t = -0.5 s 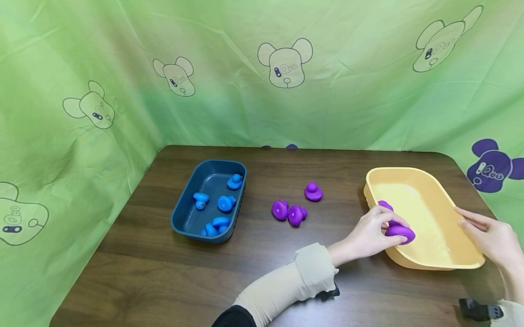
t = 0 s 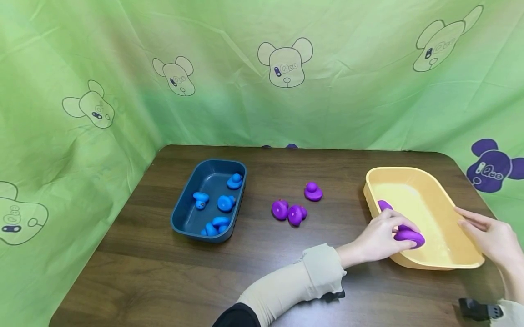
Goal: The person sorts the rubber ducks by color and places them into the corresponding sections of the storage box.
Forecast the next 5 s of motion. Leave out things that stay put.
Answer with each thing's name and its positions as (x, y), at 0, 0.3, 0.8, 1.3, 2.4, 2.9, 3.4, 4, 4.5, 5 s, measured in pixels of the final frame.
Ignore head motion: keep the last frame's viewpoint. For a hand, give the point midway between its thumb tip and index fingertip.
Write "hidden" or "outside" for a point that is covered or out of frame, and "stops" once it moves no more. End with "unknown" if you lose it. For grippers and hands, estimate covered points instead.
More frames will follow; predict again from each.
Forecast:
purple rubber duck: (410, 238) (411, 238) (396, 233) stops
left hand: (430, 239) (431, 240) (426, 240) (413, 240) (361, 222) (338, 214) (316, 207) (305, 205) (301, 206) (299, 206)

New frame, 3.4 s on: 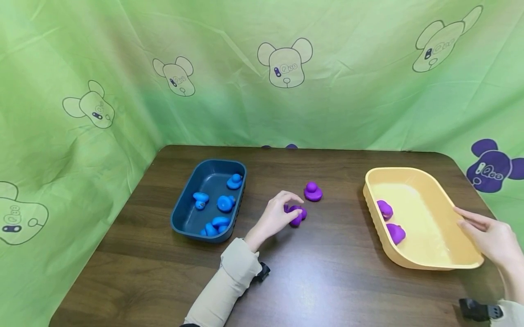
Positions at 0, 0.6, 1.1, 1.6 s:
left hand: (315, 207) (304, 205) (300, 206) (299, 207)

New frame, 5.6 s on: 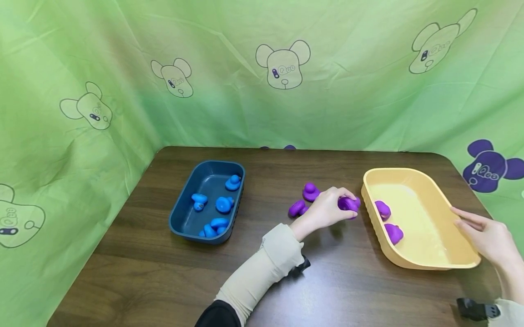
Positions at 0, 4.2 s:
purple rubber duck: (349, 205) (446, 250)
left hand: (370, 207) (389, 231)

